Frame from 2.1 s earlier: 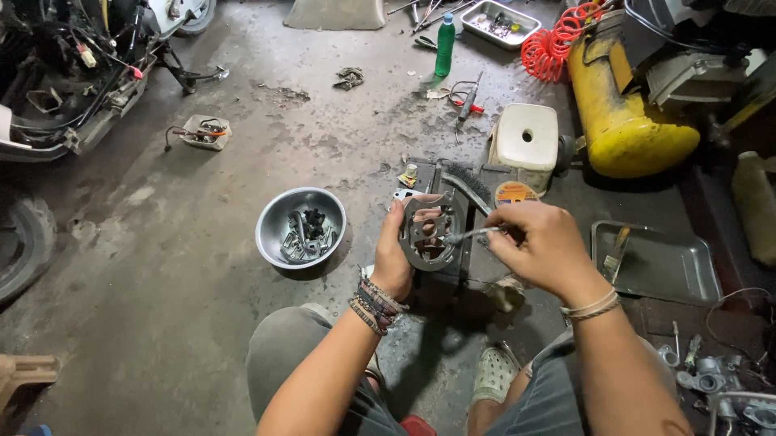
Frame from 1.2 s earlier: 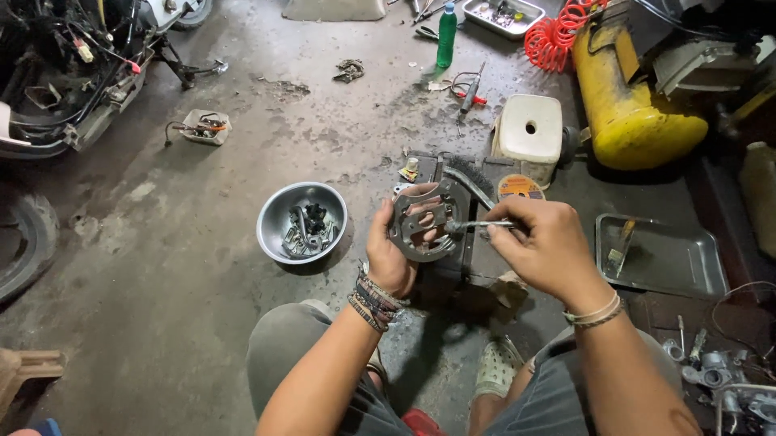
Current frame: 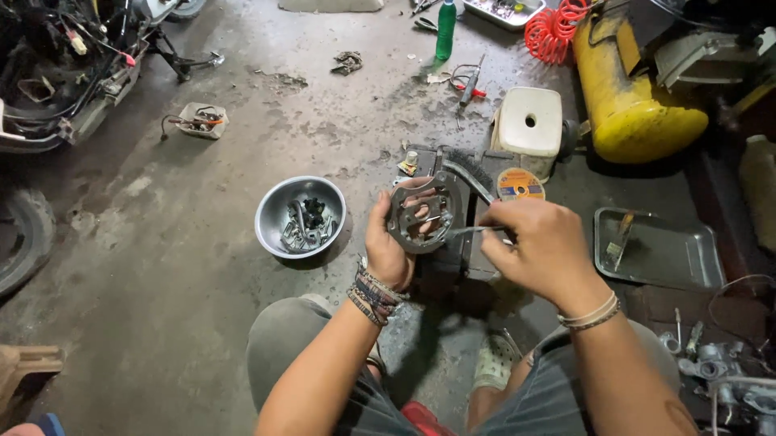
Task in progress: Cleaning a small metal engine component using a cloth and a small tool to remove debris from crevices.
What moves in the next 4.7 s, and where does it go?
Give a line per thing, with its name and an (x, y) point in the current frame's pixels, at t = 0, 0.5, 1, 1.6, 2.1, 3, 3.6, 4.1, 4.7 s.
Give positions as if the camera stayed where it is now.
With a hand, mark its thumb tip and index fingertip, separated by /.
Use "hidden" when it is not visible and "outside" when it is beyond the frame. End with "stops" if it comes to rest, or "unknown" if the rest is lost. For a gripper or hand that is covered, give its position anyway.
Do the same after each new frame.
round slotted metal engine plate: (426, 213) (430, 215) (431, 217) (427, 213) (431, 207) (463, 229) (418, 203) (413, 203) (410, 205)
small thin gray cleaning brush: (475, 229) (459, 237) (474, 228) (486, 203) (472, 227) (484, 224) (494, 198) (449, 222) (481, 216)
left hand: (382, 188)/(426, 176) (387, 187)/(434, 176) (387, 190)/(429, 182) (383, 191)/(422, 179) (389, 205)/(407, 166) (414, 197)/(476, 212) (362, 187)/(434, 177) (367, 191)/(421, 171) (362, 192)/(420, 171)
right hand: (482, 232)/(487, 227) (471, 244)/(467, 232) (477, 232)/(475, 229) (493, 209)/(485, 202) (469, 204)/(462, 202) (485, 194)/(480, 189) (483, 201)/(488, 184) (456, 229)/(456, 223) (484, 219)/(483, 217)

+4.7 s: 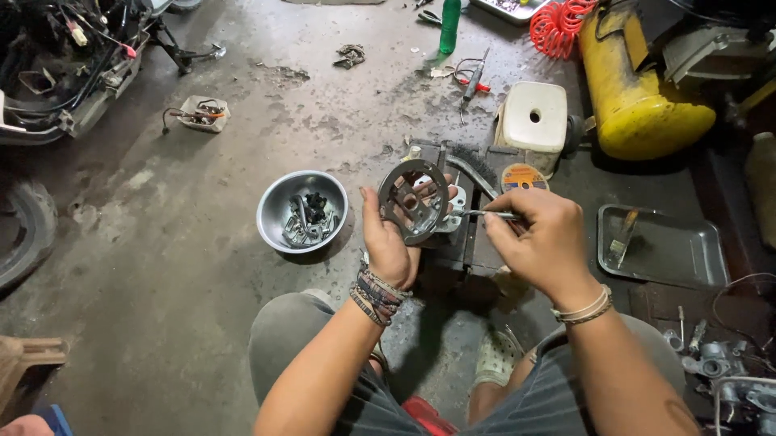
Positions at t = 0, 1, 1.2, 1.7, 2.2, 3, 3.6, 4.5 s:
round slotted metal engine plate: (413, 201) (424, 208) stops
small thin gray cleaning brush: (485, 213) (453, 223) (452, 228) (456, 229) (468, 223) (460, 226) (469, 220) (462, 228)
left hand: (365, 189)/(423, 167) (390, 192)/(432, 170) (386, 191)/(426, 169) (394, 193)/(432, 174) (399, 195)/(429, 177) (390, 194)/(430, 174) (379, 203)/(411, 185) (384, 190)/(429, 171)
right hand: (488, 216)/(488, 214) (452, 227)/(445, 216) (447, 231)/(441, 227) (451, 229)/(447, 227) (462, 223)/(457, 220) (454, 227)/(447, 226) (462, 220)/(454, 217) (459, 228)/(450, 222)

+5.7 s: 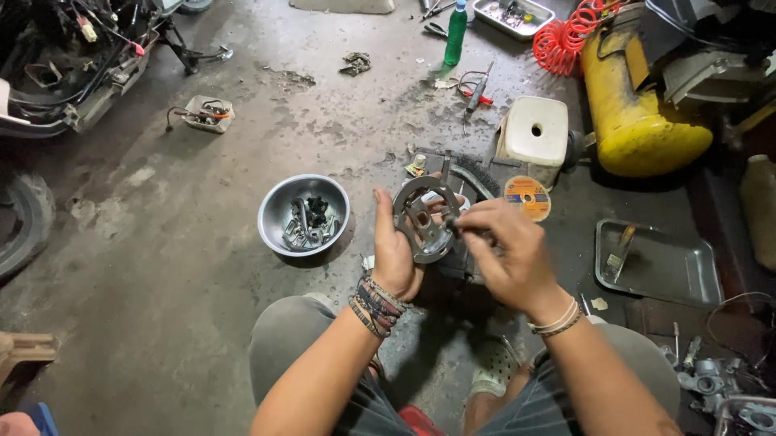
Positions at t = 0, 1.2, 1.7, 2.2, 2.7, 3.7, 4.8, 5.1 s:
small thin gray cleaning brush: (464, 229) (480, 231) (460, 238) (460, 242) (460, 236) (449, 242) (469, 230) (462, 234)
left hand: (378, 191)/(438, 179) (365, 198)/(432, 187) (371, 198)/(443, 193) (368, 205)/(441, 192) (367, 206)/(429, 187) (385, 200)/(434, 187) stops
right hand: (466, 230)/(458, 228) (474, 230)/(462, 224) (457, 238)/(446, 236) (457, 241)/(442, 235) (461, 236)/(448, 230) (448, 244)/(439, 238) (465, 229)/(454, 219) (462, 237)/(449, 227)

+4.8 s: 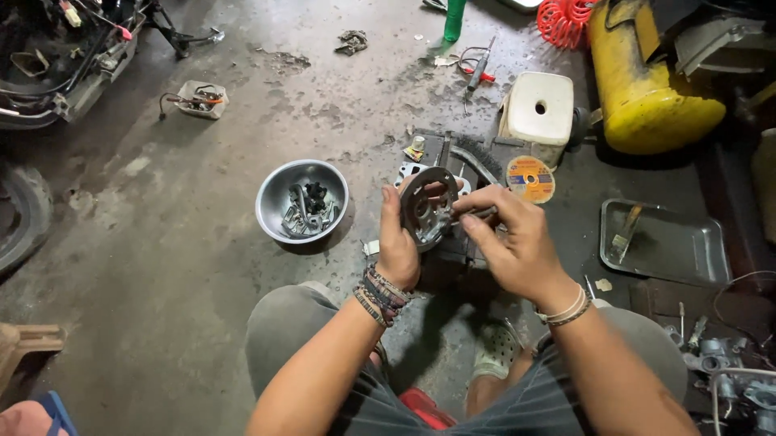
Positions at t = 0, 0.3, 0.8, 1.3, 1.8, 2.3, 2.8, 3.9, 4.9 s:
round slotted metal engine plate: (429, 208) (422, 207) (424, 208) (423, 210) (406, 204) (410, 207) (416, 211) (429, 212) (420, 211)
small thin gray cleaning brush: (469, 216) (462, 220) (469, 218) (468, 217) (461, 219) (451, 232) (443, 233) (473, 225) (469, 218)
left hand: (385, 186)/(439, 175) (380, 183)/(424, 166) (367, 195)/(401, 187) (376, 190)/(415, 167) (349, 199)/(421, 169) (351, 205)/(421, 167) (356, 199)/(430, 173) (372, 187)/(433, 169) (377, 193)/(430, 169)
right hand: (465, 215)/(453, 204) (461, 223)/(448, 212) (466, 222)/(453, 211) (459, 220)/(447, 213) (458, 216)/(446, 208) (444, 232)/(435, 225) (441, 236)/(431, 227) (463, 223)/(451, 209) (463, 218)/(450, 208)

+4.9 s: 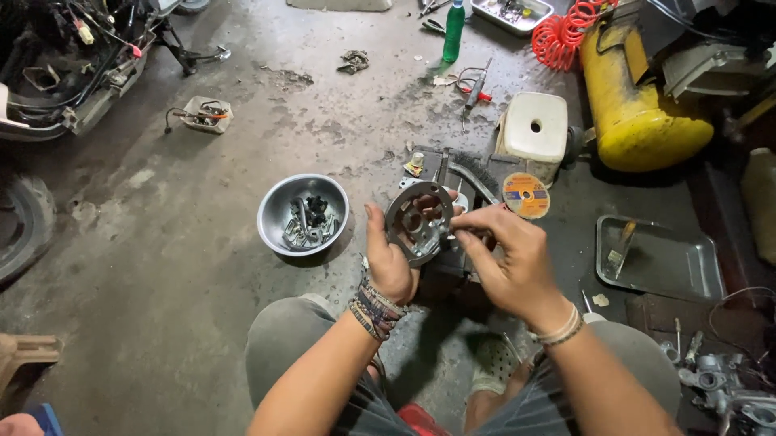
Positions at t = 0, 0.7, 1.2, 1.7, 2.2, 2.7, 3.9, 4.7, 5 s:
round slotted metal engine plate: (420, 224) (419, 223) (419, 225) (421, 226) (425, 231) (433, 236) (416, 229) (425, 236) (425, 238)
small thin gray cleaning brush: (467, 231) (458, 229) (440, 246) (437, 234) (452, 224) (471, 230) (502, 211) (466, 230) (464, 231)
left hand: (378, 207)/(429, 184) (378, 204)/(415, 179) (381, 204)/(423, 191) (387, 191)/(429, 196) (394, 192)/(438, 199) (382, 195)/(446, 193) (360, 198)/(432, 188) (368, 208)/(441, 189) (376, 210)/(432, 185)
right hand: (461, 231)/(448, 222) (455, 230)/(445, 221) (436, 246)/(428, 240) (441, 234)/(434, 227) (458, 227)/(449, 212) (466, 227)/(453, 210) (495, 206)/(488, 192) (462, 230)/(453, 221) (461, 230)/(450, 225)

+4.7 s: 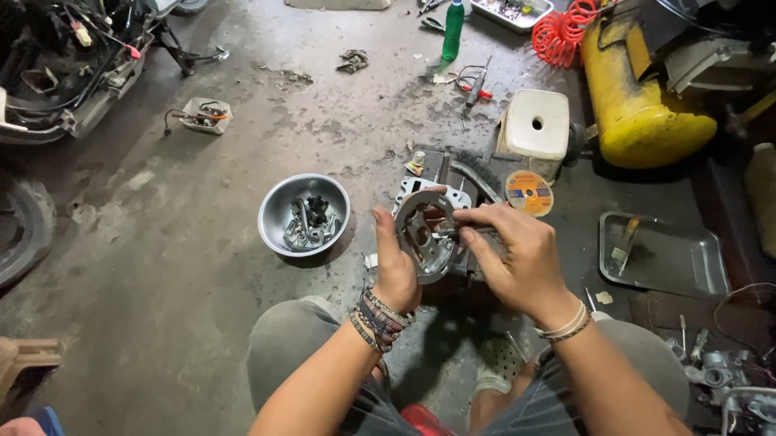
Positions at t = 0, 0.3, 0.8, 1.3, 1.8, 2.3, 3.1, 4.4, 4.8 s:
small thin gray cleaning brush: (469, 228) (467, 229) (473, 226) (471, 229) (477, 225) (469, 229) (463, 230) (485, 215) (478, 221)
left hand: (369, 207)/(443, 187) (377, 209)/(433, 183) (389, 198)/(438, 181) (403, 205)/(434, 183) (405, 204)/(435, 184) (413, 205)/(437, 186) (413, 206)/(438, 187) (396, 199)/(426, 180) (395, 199)/(428, 182)
right hand: (465, 228)/(456, 219) (464, 228)/(453, 223) (470, 226)/(459, 221) (468, 225)/(456, 222) (473, 222)/(462, 217) (469, 228)/(455, 225) (463, 228)/(451, 222) (482, 206)/(481, 205) (469, 212)/(470, 214)

